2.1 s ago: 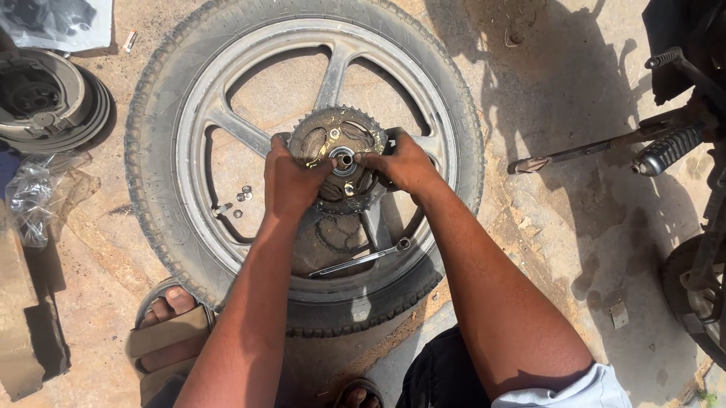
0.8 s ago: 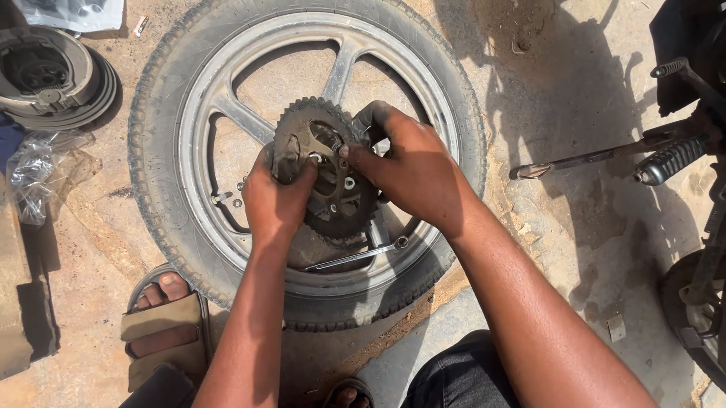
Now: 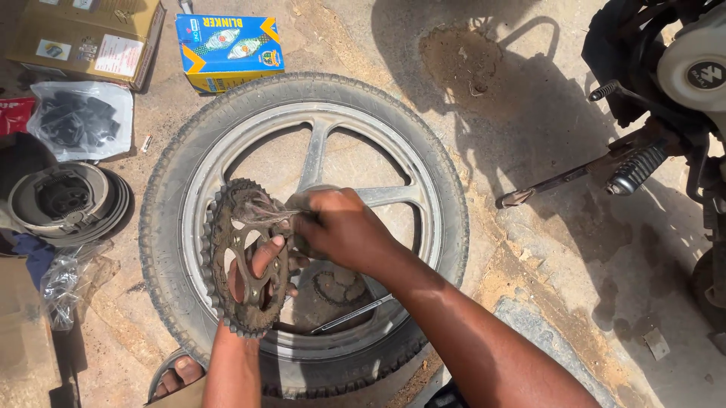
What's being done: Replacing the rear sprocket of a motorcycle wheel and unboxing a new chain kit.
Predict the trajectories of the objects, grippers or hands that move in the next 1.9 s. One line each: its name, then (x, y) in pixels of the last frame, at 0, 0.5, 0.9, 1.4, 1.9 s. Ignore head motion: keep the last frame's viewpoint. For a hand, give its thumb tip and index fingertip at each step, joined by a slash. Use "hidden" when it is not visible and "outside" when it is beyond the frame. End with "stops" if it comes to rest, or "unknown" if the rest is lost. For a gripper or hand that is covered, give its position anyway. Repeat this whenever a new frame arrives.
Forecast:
worn metal sprocket: (247, 257) (198, 267) (203, 265) (213, 271) (246, 258)
tangled loop of dirty string: (268, 211) (389, 109) (375, 220) outside outside
left hand: (274, 240)/(282, 229) (219, 284)/(238, 249) (240, 272)/(234, 246) (236, 263)/(250, 256) (264, 246)/(264, 250)
right hand: (295, 234)/(288, 208) (411, 98)/(398, 105) (379, 221)/(384, 229) (461, 93)/(501, 35) (335, 207)/(345, 217)

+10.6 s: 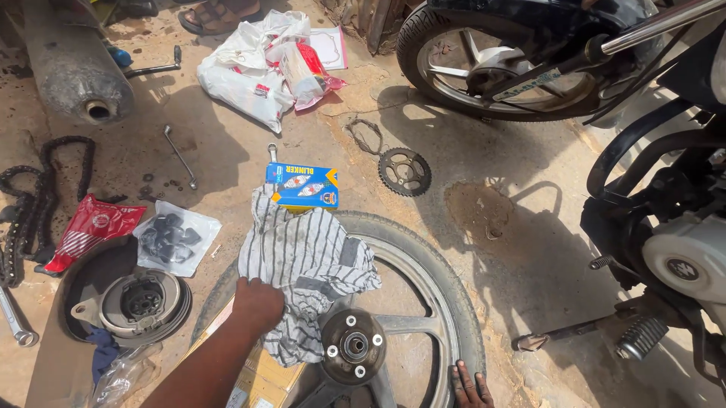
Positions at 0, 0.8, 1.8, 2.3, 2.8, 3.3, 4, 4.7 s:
striped cloth rag: (304, 270) outside (358, 385) outside outside stops
yellow-brown labelled cardboard box: (244, 368) (244, 368) (244, 368) (258, 367) (270, 371) (265, 367) (241, 398) (266, 399)
left hand: (281, 306)/(290, 287) (415, 323)/(421, 287) (376, 307)/(353, 280) (234, 372)/(205, 334) (237, 373)/(202, 339) (238, 363)/(205, 343) (276, 371)/(283, 348) (294, 358)/(295, 338)
right hand: outside/(451, 387) (408, 306)/(393, 293) (362, 340)/(383, 294) outside (291, 405)/(296, 405) outside (289, 389)/(298, 344) (296, 374)/(310, 353)

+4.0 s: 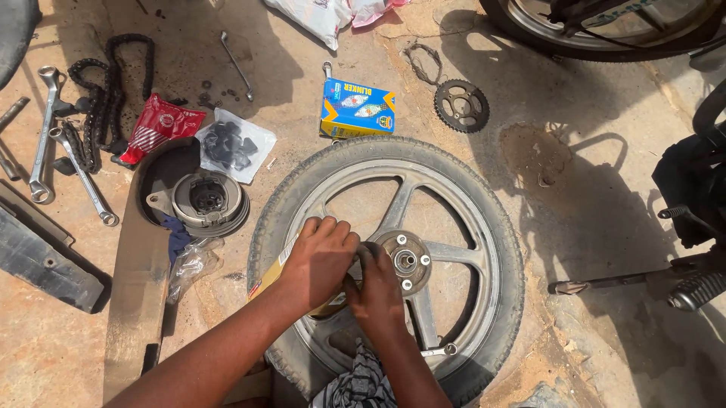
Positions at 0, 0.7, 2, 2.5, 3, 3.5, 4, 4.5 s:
yellow-brown labelled cardboard box: (304, 283) (322, 289) (336, 282) (323, 265) (319, 257) (290, 251) (297, 255) (267, 266)
flat brown cardboard packet: hidden hidden hidden hidden (316, 257) (300, 252) (299, 265) (315, 263)
left hand: (338, 265)/(346, 246) (354, 256)/(355, 240) (355, 224)/(332, 230) (355, 263)/(350, 228) (286, 230)/(294, 193) (254, 233)/(258, 217) (265, 267)/(245, 248) (264, 340)/(225, 255)
right hand: (346, 282)/(358, 245) (350, 273)/(362, 257) (350, 299)/(349, 298) (377, 293)/(378, 288) (390, 300)/(400, 281) (303, 305)/(355, 271) (365, 311)/(365, 298) (332, 319)/(312, 297)

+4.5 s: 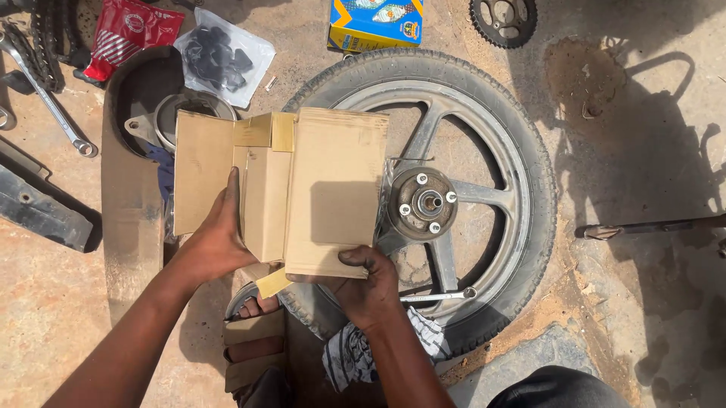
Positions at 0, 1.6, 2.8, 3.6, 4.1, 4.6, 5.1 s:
yellow-brown labelled cardboard box: (278, 193) hidden (38, 390) stops
flat brown cardboard packet: (334, 193) (107, 331) (316, 270) (280, 274) (279, 276) (279, 281) (288, 284)
right hand: (354, 254)/(330, 229) (221, 275)/(230, 263) (351, 255)/(349, 223) (319, 279)/(298, 241) (314, 282)/(288, 248) (299, 285)/(293, 249) (311, 274)/(306, 241)

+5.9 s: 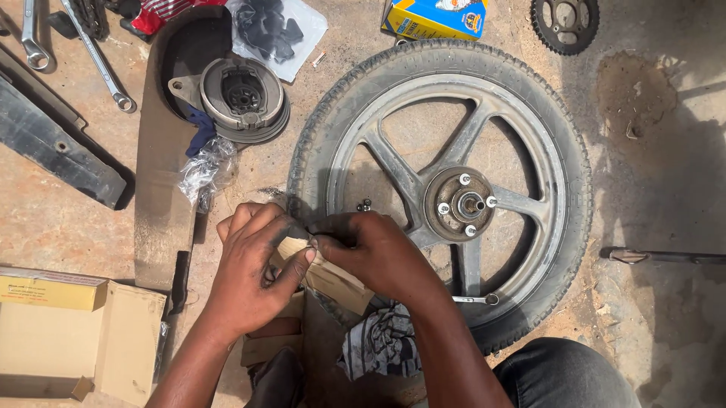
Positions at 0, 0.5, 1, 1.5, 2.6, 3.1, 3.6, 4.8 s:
flat brown cardboard packet: (318, 272) (329, 311) (342, 281) (345, 276) (330, 259) (322, 268) (336, 274) (313, 265)
left hand: (314, 259)/(299, 234) (294, 314)/(294, 294) (342, 305)/(364, 279) (358, 287)/(360, 261) (305, 267)/(289, 208) (288, 289)/(270, 236) (286, 296)/(261, 256) (249, 244)/(254, 242)
right hand: (317, 249)/(319, 235) (319, 267)/(326, 233) (368, 312)/(364, 265) (372, 286)/(374, 251) (352, 253)/(363, 230) (342, 269)/(347, 250) (309, 278)/(328, 235) (323, 253)/(338, 215)

